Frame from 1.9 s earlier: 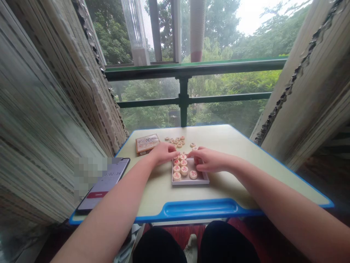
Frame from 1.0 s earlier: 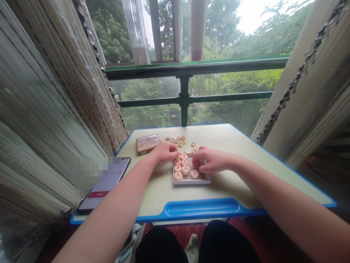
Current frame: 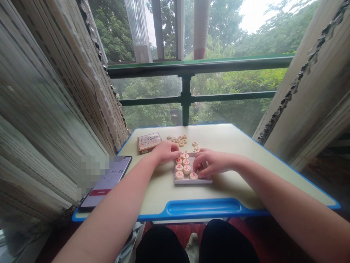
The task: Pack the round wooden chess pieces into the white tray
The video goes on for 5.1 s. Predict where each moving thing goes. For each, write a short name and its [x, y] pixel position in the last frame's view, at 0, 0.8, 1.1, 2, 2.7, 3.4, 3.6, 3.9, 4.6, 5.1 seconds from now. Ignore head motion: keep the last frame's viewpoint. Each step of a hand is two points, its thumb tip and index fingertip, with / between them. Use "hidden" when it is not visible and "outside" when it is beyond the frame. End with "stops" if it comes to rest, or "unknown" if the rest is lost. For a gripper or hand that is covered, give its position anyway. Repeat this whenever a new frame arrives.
round wooden chess piece with red character: hidden hidden hidden hidden [184, 136] [192, 136] [193, 149] [189, 170] [186, 174] [187, 174]
left hand: [179, 154]/[178, 155] [180, 153]/[178, 155] [180, 153]/[178, 155] [168, 151]/[179, 145] [169, 151]/[180, 148] [173, 147]/[182, 144] [177, 147]/[183, 146] [179, 151]/[182, 150] stops
right hand: [199, 176]/[195, 174] [193, 177]/[198, 170] [193, 179]/[199, 171] [197, 144]/[193, 145] [189, 136]/[183, 135] [192, 138]/[191, 136] [196, 154]/[193, 152] [192, 175]/[189, 173] [189, 180]/[184, 176] [193, 175]/[187, 172]

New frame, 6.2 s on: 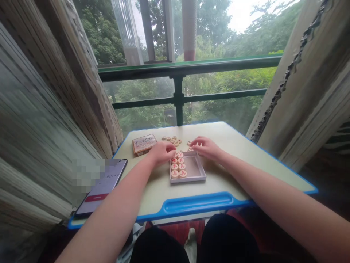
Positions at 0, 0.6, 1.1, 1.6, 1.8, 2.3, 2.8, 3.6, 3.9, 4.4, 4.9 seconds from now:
left hand: [174, 152]/[176, 152] [173, 149]/[173, 152] [170, 148]/[172, 149] [162, 150]/[172, 145] [163, 151]/[173, 144] [175, 140]/[175, 141] [171, 139]/[173, 144] stops
right hand: [192, 147]/[189, 149] [197, 145]/[191, 145] [198, 144]/[192, 141] [194, 143]/[190, 144] stops

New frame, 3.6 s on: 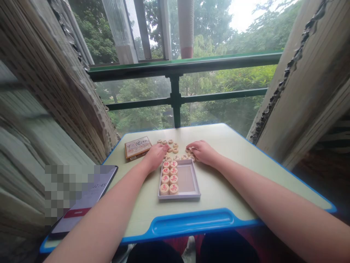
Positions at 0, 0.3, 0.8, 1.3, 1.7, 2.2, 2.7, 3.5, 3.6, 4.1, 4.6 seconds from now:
round wooden chess piece with dark character: hidden hidden hidden hidden hidden [188, 151] [187, 156] [182, 176] [182, 176] [184, 171] [188, 167]
left hand: [168, 144]/[170, 150] [168, 146]/[172, 149] [167, 145]/[171, 151] [166, 145]/[169, 150] [167, 146]/[170, 152] [168, 146]/[170, 153] [168, 150]/[168, 155] [168, 149]/[167, 155] [168, 149]/[167, 155] [168, 149]/[167, 155] [175, 154]/[175, 157]
right hand: [193, 148]/[186, 148] [192, 148]/[185, 149] [189, 149]/[186, 149] [191, 147]/[186, 147] [187, 149]/[184, 150] [189, 149]/[185, 146] [188, 154]/[186, 154] [188, 174]/[183, 170] [188, 174]/[184, 172] [187, 171]/[186, 168] [189, 169]/[189, 166]

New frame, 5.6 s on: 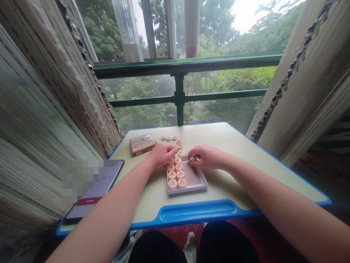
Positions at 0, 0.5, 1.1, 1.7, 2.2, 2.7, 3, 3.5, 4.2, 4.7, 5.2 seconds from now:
round wooden chess piece with dark character: hidden hidden hidden hidden hidden hidden hidden [177, 151] [178, 145] [183, 147] [186, 149]
left hand: [179, 148]/[173, 158] [171, 140]/[170, 150] [171, 140]/[172, 148] [175, 140]/[178, 150] [174, 139]/[177, 151] [179, 147]/[178, 155] [179, 149]/[180, 155] [179, 146]/[181, 152] [180, 148]/[182, 147] [184, 150]/[181, 136] [185, 150]/[183, 147]
right hand: [193, 163]/[189, 161] [195, 156]/[193, 158] [191, 158]/[191, 161] [190, 152]/[191, 157] [190, 152]/[191, 156] [189, 152]/[190, 156] [190, 152]/[191, 156] [190, 152]/[191, 156] [191, 149]/[189, 150] [188, 152]/[183, 144] [186, 153]/[188, 148]

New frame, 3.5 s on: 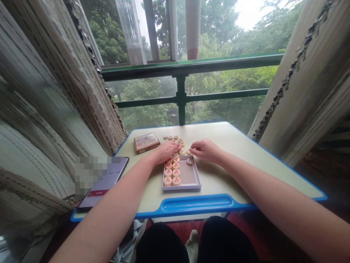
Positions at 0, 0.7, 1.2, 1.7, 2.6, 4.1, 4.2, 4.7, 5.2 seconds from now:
round wooden chess piece with dark character: [178, 149] [179, 143] [184, 145] [187, 147] [189, 159] stops
left hand: [180, 144]/[183, 150] [181, 146]/[183, 145] [185, 148]/[182, 135] [186, 148]/[184, 145] [183, 148]/[182, 148] [172, 142]/[173, 145] [172, 142]/[173, 144] [158, 142]/[166, 134] [162, 149]/[171, 141]
right hand: [191, 150]/[192, 154] [192, 147]/[190, 148] [189, 149]/[184, 143] [187, 151]/[189, 146] [189, 162]/[191, 157] [191, 150]/[192, 151] [193, 147]/[193, 149] [197, 149]/[192, 147] [197, 151]/[191, 143]

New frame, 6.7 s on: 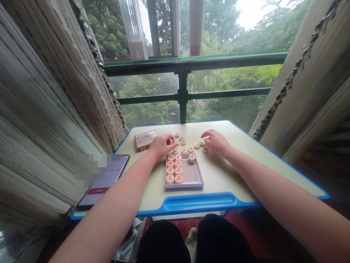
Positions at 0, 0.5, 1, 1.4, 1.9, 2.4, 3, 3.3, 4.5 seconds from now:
round wooden chess piece with dark character: [172, 142] [180, 141] [186, 142] [187, 142] [187, 143] [189, 142] [190, 162] [189, 169] [194, 164]
left hand: [179, 144]/[175, 141] [183, 145]/[182, 138] [189, 146]/[188, 142] [189, 144]/[189, 145] [190, 148]/[188, 143] [189, 144]/[189, 144] [181, 133]/[180, 145] [183, 137]/[179, 147] [184, 138]/[180, 145]
right hand: [207, 140]/[201, 139] [198, 142]/[194, 141] [190, 145]/[187, 142] [191, 144]/[186, 142] [189, 146]/[187, 142] [192, 146]/[188, 143] [193, 166]/[190, 165] [192, 171]/[189, 170] [194, 167]/[191, 167]

